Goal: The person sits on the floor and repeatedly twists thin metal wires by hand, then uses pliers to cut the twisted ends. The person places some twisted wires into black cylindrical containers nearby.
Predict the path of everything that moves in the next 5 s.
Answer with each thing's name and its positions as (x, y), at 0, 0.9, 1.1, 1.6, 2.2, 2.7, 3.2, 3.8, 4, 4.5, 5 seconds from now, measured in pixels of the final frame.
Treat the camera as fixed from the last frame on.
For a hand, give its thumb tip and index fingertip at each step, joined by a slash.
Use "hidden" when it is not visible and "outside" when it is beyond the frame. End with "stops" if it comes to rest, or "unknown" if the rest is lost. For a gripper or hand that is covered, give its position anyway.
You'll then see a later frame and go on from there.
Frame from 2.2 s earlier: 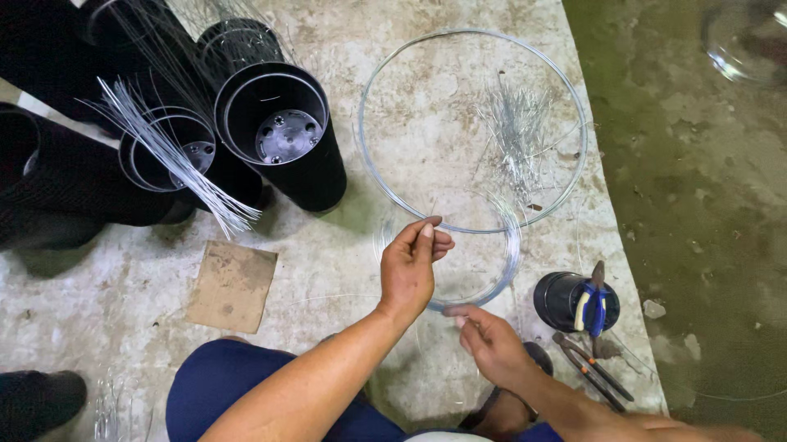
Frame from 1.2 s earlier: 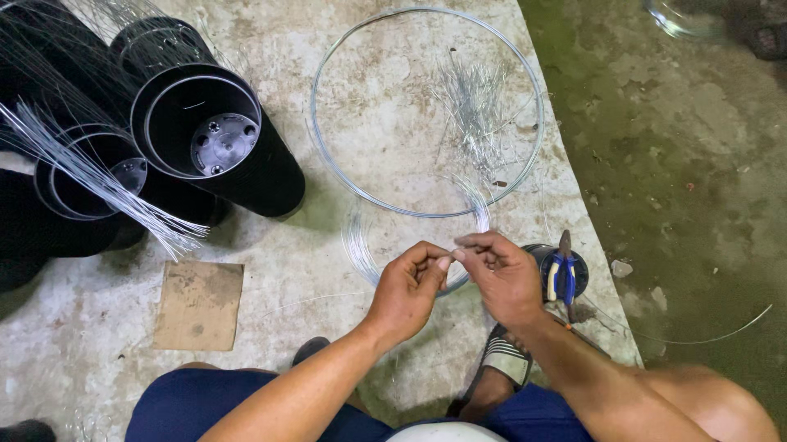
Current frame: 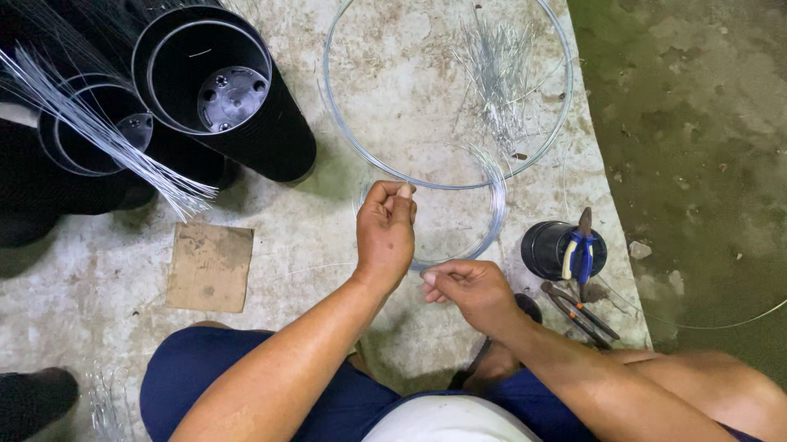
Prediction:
thin metal wire: (417, 236) (417, 235) (408, 226) (407, 239) (431, 234) (477, 248) (472, 254) (470, 252) (471, 252) (466, 251) (473, 254)
left hand: (409, 188)/(410, 195) (387, 167)/(390, 173) (339, 156)/(342, 160) (296, 172)/(299, 172) (323, 161)/(326, 158) (473, 253)/(472, 228) (467, 255)/(471, 252) (464, 250)/(466, 248) (467, 250)/(467, 248) (464, 256)/(457, 260) (464, 259)/(458, 263)
right hand: (432, 277)/(424, 279) (446, 282)/(445, 286) (471, 279)/(471, 280) (513, 276)/(517, 272) (505, 253)/(503, 255) (485, 255)/(485, 256) (476, 265)/(472, 265) (479, 259)/(474, 261) (477, 259)/(474, 260) (475, 267)/(476, 263) (486, 269)/(475, 262)

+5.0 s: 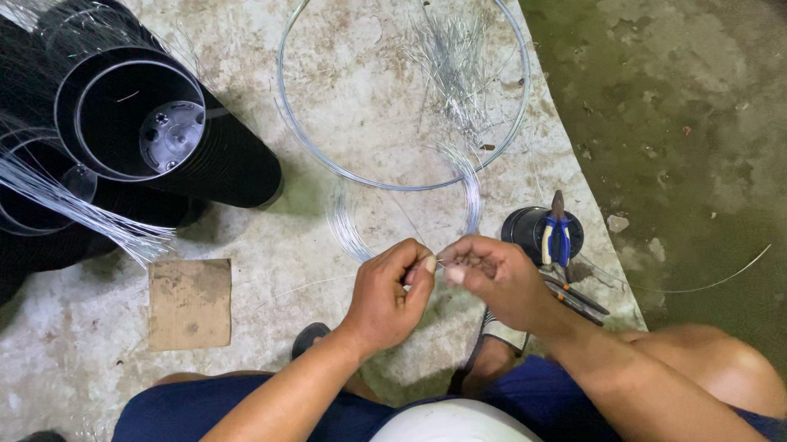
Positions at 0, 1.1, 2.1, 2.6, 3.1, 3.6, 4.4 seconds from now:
thin metal wire: (438, 260) (438, 262) (436, 273) (442, 262) (389, 185) (306, 176) (337, 170)
left hand: (428, 267)/(423, 272) (432, 270)/(428, 279) (434, 271)/(438, 284) (423, 273)/(428, 255) (357, 217)/(355, 214) (302, 202)/(299, 199) (329, 187)/(339, 190)
right hand: (452, 273)/(442, 267) (458, 284)/(456, 266) (443, 283)/(444, 276) (451, 263)/(450, 258) (442, 228)/(432, 220) (337, 288)/(336, 269) (396, 233)/(391, 227)

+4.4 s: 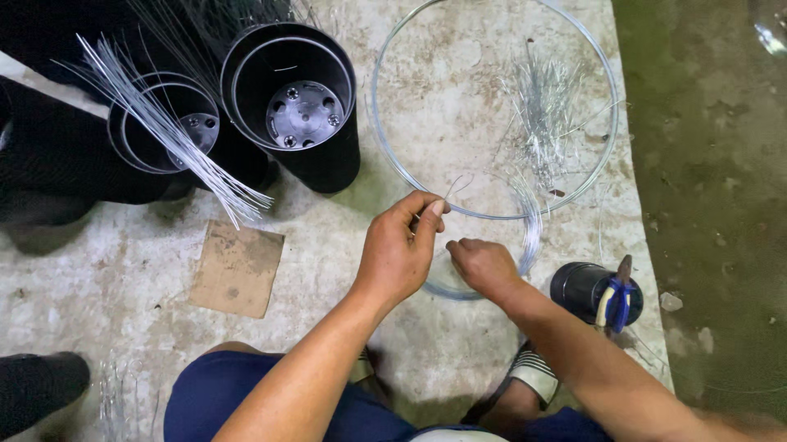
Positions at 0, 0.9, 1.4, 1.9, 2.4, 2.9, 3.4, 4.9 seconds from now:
thin metal wire: (450, 192) (494, 261) (503, 261) (508, 270) (512, 270) (513, 274) (511, 278) (510, 280)
thin metal wire: hidden (495, 268) (492, 279) (502, 273) (511, 272) (513, 276) (510, 279) (509, 281)
left hand: (439, 205)/(444, 209) (492, 257)/(491, 257) (500, 269)/(499, 276) (509, 280)/(502, 262) (504, 281)/(512, 270) (508, 285)/(510, 277) (506, 291)/(507, 281) (506, 295)/(511, 285)
right hand: (456, 257)/(452, 250) (503, 272)/(519, 257) (510, 272)/(502, 256) (522, 261)/(517, 262) (534, 272)/(525, 269) (537, 269)/(530, 267) (527, 277)/(524, 276) (526, 282)/(522, 281)

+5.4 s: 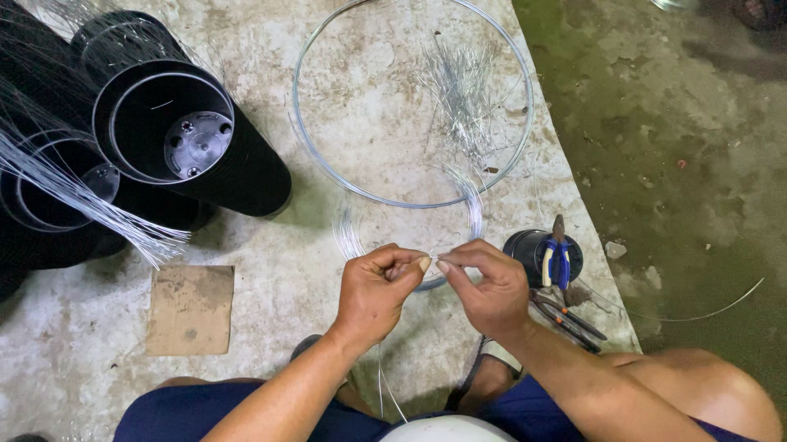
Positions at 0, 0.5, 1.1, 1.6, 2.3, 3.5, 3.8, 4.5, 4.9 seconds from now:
thin metal wire: (434, 258) (434, 271) (448, 279) (436, 267) (436, 266) (435, 269) (433, 270) (447, 300) (437, 279)
thin metal wire: (434, 259) (434, 271) (448, 279) (436, 267) (436, 266) (435, 269) (433, 270) (447, 300) (437, 279)
left hand: (424, 265)/(428, 264) (428, 275)/(430, 269) (441, 299)/(447, 285) (425, 273)/(430, 264) (431, 270)/(430, 262) (426, 275)/(428, 270) (426, 274)/(427, 266) (440, 309)/(442, 305) (427, 287)/(433, 280)
right hand: (444, 269)/(446, 264) (452, 282)/(442, 271) (458, 278)/(455, 281) (444, 276)/(437, 277) (448, 280)/(445, 272) (443, 282)/(441, 283) (443, 280)/(445, 272) (455, 293)/(455, 298) (450, 286)/(443, 290)

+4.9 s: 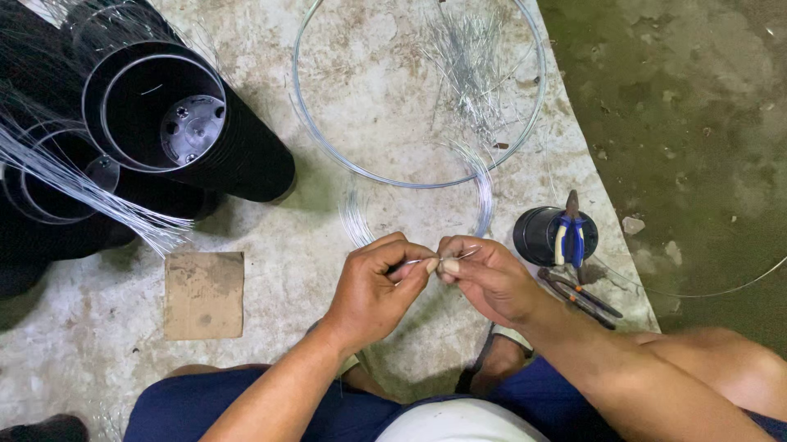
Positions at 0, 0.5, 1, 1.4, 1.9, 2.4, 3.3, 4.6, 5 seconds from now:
thin metal wire: (439, 259) (440, 254) (437, 256) (439, 261) (446, 265) (447, 261) (449, 272) (468, 251) (443, 246)
thin metal wire: (439, 259) (440, 254) (437, 256) (439, 261) (446, 265) (447, 261) (449, 272) (468, 251) (443, 246)
left hand: (428, 268)/(434, 261) (432, 265)/(437, 251) (427, 263)/(430, 262) (433, 267)/(430, 266) (441, 280)/(439, 272) (435, 281)/(428, 278) (435, 295)/(438, 280) (401, 254)/(416, 232) (445, 268)/(446, 245)
right hand: (453, 266)/(446, 271) (456, 259)/(448, 260) (446, 273)/(446, 250) (451, 274)/(451, 260) (453, 266)/(454, 273) (462, 259)/(454, 260) (460, 281)/(459, 269) (474, 258)/(474, 254) (450, 251)/(445, 254)

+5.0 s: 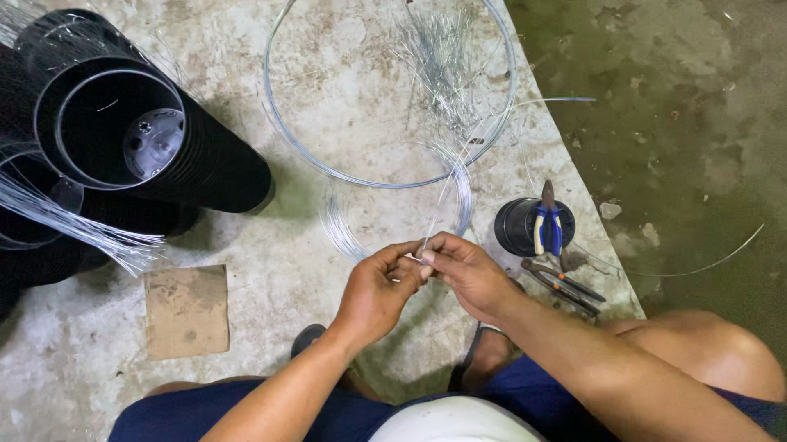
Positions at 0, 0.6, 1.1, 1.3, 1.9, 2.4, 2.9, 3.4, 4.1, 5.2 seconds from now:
pliers with blue and cream handles: (547, 217) (543, 212) (543, 204) (496, 198) (426, 260) (426, 263) (428, 263) (422, 265) stops
thin metal wire: (423, 249) (407, 240) (391, 237) (388, 238) (374, 234) stops
thin metal wire: (423, 249) (407, 240) (391, 237) (388, 238) (374, 234) stops
left hand: (426, 271)/(426, 248) (406, 254)/(405, 244) (386, 252)/(389, 240) (383, 251)/(383, 241) (369, 252)/(365, 240) (368, 252)/(367, 236) (368, 249)/(366, 239) (368, 246)/(364, 244) (370, 243)/(376, 251) (365, 242)/(374, 252)
right hand: (431, 254)/(426, 257) (524, 233)/(562, 211) (534, 218)/(564, 205) (497, 215)/(512, 209) (426, 284)/(423, 275) (425, 283)/(427, 275) (427, 281)/(438, 283) (421, 288)/(415, 276) stops

